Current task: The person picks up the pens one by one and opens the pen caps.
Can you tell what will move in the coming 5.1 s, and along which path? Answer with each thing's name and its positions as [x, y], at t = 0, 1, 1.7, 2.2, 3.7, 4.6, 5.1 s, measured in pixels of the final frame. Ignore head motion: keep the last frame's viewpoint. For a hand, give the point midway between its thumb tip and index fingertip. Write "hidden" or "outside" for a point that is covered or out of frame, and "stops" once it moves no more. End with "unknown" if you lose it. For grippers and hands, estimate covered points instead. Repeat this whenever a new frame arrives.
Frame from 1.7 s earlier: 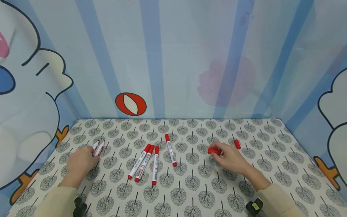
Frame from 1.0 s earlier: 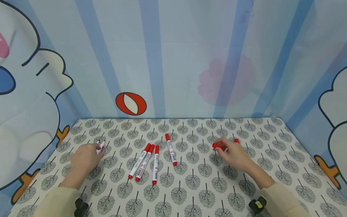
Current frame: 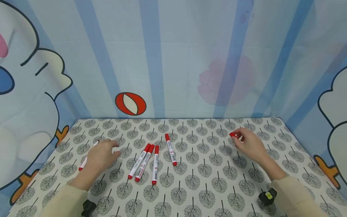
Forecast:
red marker cap: [233, 134] [246, 138] [245, 140] [243, 140] stops
white marker with red end: [138, 165] [138, 165] [138, 165] [138, 165] [138, 165] [141, 158] [137, 156]
left hand: [124, 146] [135, 151] [138, 151] [139, 151] [142, 154] [141, 160] [137, 157]
right hand: [227, 134] [240, 138] [239, 139] [238, 139] [237, 134] [225, 132] [222, 134]

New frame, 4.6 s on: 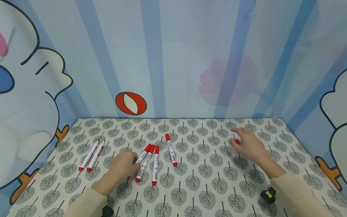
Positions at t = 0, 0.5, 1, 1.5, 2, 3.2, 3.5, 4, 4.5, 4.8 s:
white marker with red end: [141, 158] [137, 156] [137, 152] [142, 151] [157, 150] [175, 155] [178, 156] stops
red marker cap: [147, 148] [146, 147] [147, 145] [154, 145] [169, 146] [191, 154] [193, 155] stops
left hand: [141, 160] [137, 157] [136, 152] [142, 150] [154, 148] [172, 153] stops
right hand: [226, 133] [223, 134] [218, 137] [211, 140] [204, 142] [189, 150] [188, 152] stops

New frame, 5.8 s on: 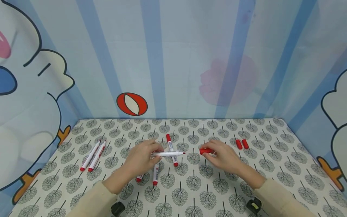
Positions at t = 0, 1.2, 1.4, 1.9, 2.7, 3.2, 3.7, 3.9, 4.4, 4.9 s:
white marker with red end: [167, 154] [131, 148] [124, 147] [111, 148] [108, 151] [108, 150] [107, 151] [106, 151] [106, 151] hidden
left hand: [162, 152] [131, 149] [125, 149] [113, 152] [109, 158] [110, 156] [109, 156] [109, 157] [109, 155] [117, 149]
right hand: [199, 148] [202, 148] [202, 148] [202, 149] [203, 150] [203, 150] [204, 150] [204, 150] [204, 150] [207, 148]

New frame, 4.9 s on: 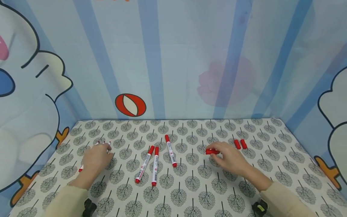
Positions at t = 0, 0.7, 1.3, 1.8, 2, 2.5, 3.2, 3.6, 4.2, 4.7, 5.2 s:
red marker cap: [211, 152] [224, 144] [233, 139] [241, 135] [244, 136] [249, 138] [249, 141] [249, 141] stops
left hand: [116, 150] [130, 149] [138, 152] [141, 154] [142, 154] [144, 157] [146, 158] stops
right hand: [206, 148] [218, 142] [228, 138] [235, 134] [238, 135] [244, 138] [245, 141] [245, 142] [246, 142] [248, 140] [243, 137]

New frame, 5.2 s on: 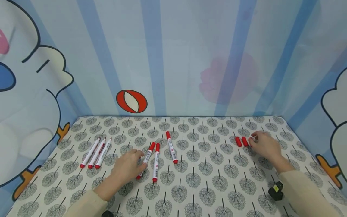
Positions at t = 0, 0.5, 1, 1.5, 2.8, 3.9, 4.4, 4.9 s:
white marker with red end: [145, 162] [146, 160] [146, 160] [144, 157] [147, 151] [165, 152] [174, 152] [181, 152]
red marker cap: [152, 146] [152, 147] [152, 147] [152, 147] [161, 143] [181, 149] [188, 151] [196, 152]
left hand: [147, 157] [149, 158] [149, 158] [144, 159] [147, 149] [163, 149] [169, 149] [177, 150]
right hand: [245, 135] [236, 134] [227, 135] [220, 139] [212, 142] [200, 145] [196, 146] [193, 148]

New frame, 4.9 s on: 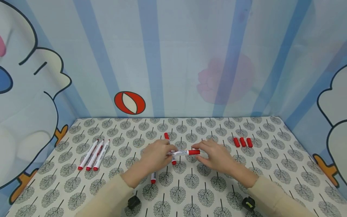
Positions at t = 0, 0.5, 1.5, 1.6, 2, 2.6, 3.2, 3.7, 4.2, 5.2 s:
white marker with red end: [179, 153] [182, 153] [181, 153] [181, 153] [182, 153] [175, 149] [171, 152] [161, 151] [148, 151] [129, 148]
red marker cap: [194, 153] [198, 153] [199, 152] [199, 152] [200, 152] [210, 149] [208, 151] [209, 150] [210, 152] [212, 150]
left hand: [175, 151] [178, 151] [175, 151] [175, 151] [176, 151] [168, 147] [165, 149] [155, 150] [145, 150] [128, 149]
right hand: [192, 149] [191, 150] [192, 150] [192, 151] [194, 152] [203, 148] [201, 149] [202, 148] [203, 149] [206, 148]

